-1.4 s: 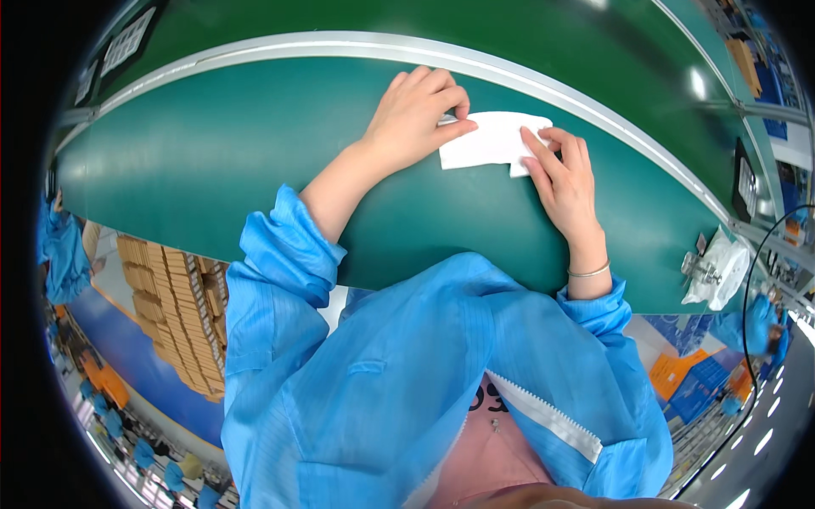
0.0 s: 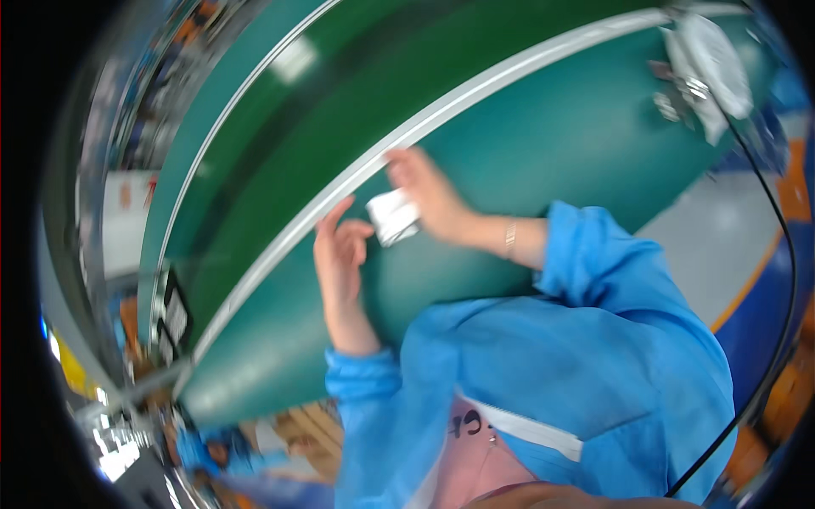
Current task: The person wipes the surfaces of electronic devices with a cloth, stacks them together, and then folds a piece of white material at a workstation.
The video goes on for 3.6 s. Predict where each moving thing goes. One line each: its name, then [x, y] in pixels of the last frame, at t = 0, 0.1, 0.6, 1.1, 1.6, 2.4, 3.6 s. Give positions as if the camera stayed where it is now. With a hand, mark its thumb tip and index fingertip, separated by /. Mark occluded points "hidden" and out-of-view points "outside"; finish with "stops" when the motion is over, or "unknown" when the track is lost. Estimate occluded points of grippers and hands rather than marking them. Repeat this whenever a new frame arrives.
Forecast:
white cloth: [393, 215] [393, 215] [389, 207] [396, 167] [582, 68] [599, 108] [599, 108]
left hand: [316, 219]/[349, 201] [321, 220]/[336, 216] [395, 196]/[392, 194] [412, 166]/[397, 142] [437, 175]/[430, 157] [408, 206]/[405, 183] [393, 207]/[381, 179]
right hand: [394, 171]/[385, 157] [399, 156]/[388, 145] [401, 165]/[389, 144] [415, 124]/[404, 111] [586, 28]/[582, 23] [587, 52]/[604, 17] outside

